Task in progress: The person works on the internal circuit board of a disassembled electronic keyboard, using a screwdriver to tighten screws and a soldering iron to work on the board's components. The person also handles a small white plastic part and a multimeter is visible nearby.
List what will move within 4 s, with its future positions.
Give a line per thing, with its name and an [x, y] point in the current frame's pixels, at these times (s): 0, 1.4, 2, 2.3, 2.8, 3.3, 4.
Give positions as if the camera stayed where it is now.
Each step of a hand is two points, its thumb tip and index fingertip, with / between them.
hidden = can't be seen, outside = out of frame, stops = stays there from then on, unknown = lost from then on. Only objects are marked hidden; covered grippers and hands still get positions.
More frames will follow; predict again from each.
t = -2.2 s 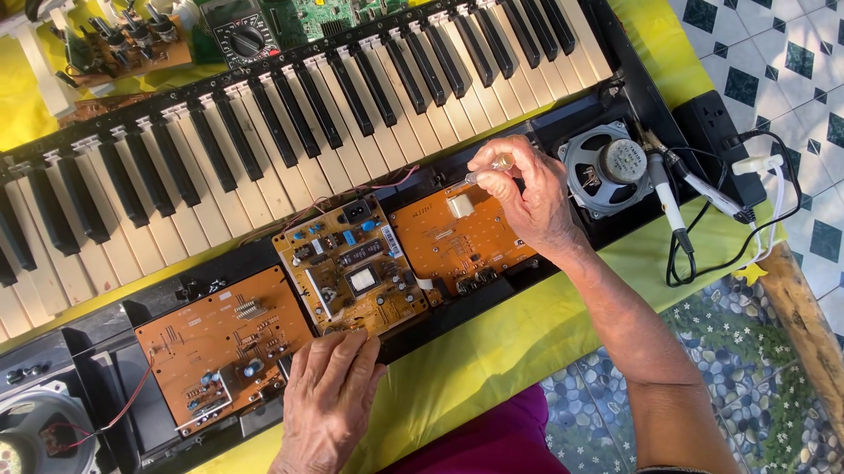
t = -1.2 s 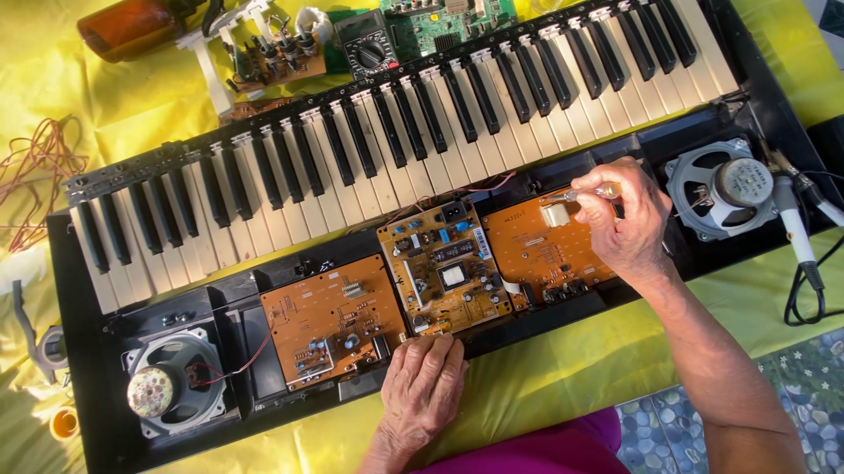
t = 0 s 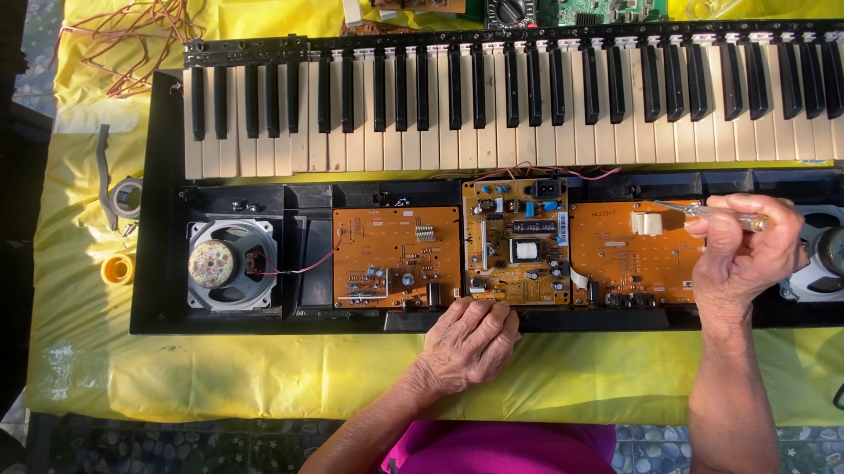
clear-handled screwdriver: [712, 215] outside outside outside [760, 347] [712, 334] [712, 334]
right hand: [734, 205]/[740, 204] outside outside outside [744, 349]/[753, 337] [805, 358]/[819, 345] outside

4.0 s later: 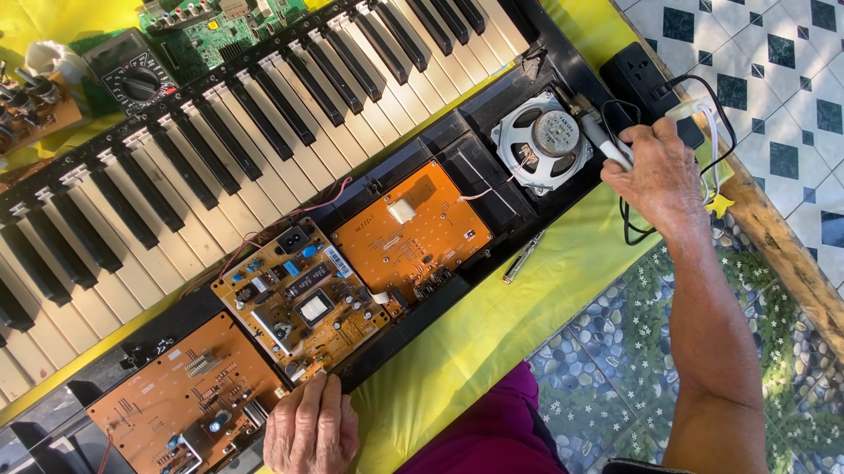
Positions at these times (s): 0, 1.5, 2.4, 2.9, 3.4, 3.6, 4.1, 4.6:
white and grey soldering iron: [607, 147] [676, 155] [687, 160] [688, 139] [650, 165] [671, 177] [670, 169] [647, 184]
right hand: [611, 164]/[625, 136] [672, 193]/[690, 165] [700, 177]/[704, 181] [654, 158]/[681, 141] [663, 179]/[659, 144] [680, 193]/[688, 168] [662, 190]/[693, 177] [626, 197]/[661, 175]

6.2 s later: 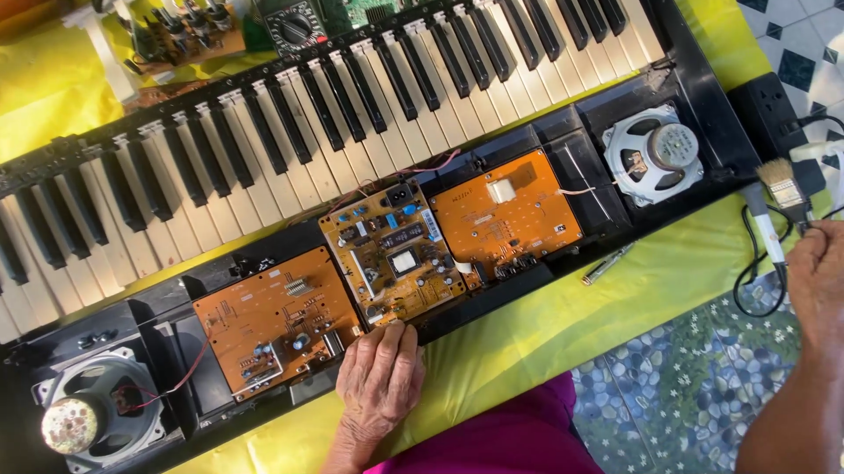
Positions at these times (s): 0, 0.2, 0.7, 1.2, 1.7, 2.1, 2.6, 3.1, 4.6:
white and grey soldering iron: [764, 221] [764, 221] [764, 221] [764, 221] [765, 216] [799, 230] [552, 302] [519, 324] [633, 200]
small paintbrush: hidden [794, 220] [771, 239] [673, 256] stops
left hand: [410, 347]/[413, 328] [412, 349]/[414, 330] [419, 346]/[412, 330] [412, 345]/[409, 327] [410, 343]/[409, 327] [417, 345]/[411, 328] [443, 348]/[440, 329] [458, 327]/[471, 302] [408, 259]/[377, 213]

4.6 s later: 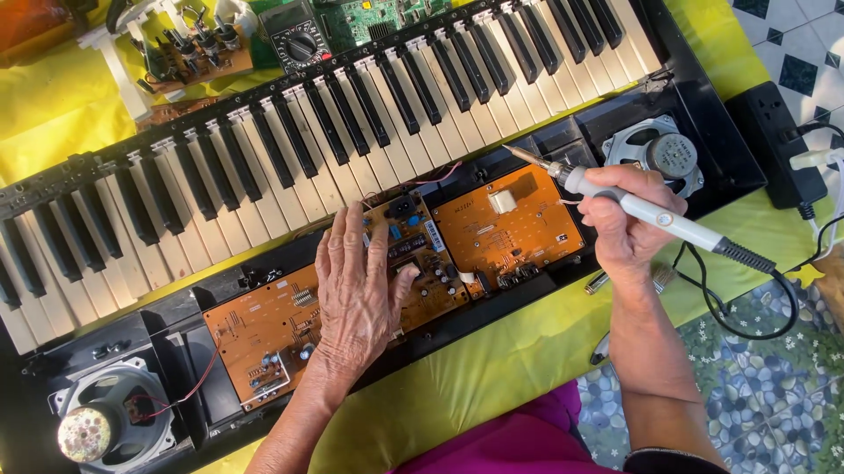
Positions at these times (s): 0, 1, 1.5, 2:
white and grey soldering iron: [633, 205] [617, 204] [620, 201] [652, 199]
left hand: [414, 265]/[383, 221] [421, 251]/[390, 204] [417, 250]/[365, 209] [407, 234]/[356, 197]
right hand: [601, 195]/[597, 174] [576, 189]/[577, 178] [586, 187]/[586, 177] [613, 186]/[611, 171]

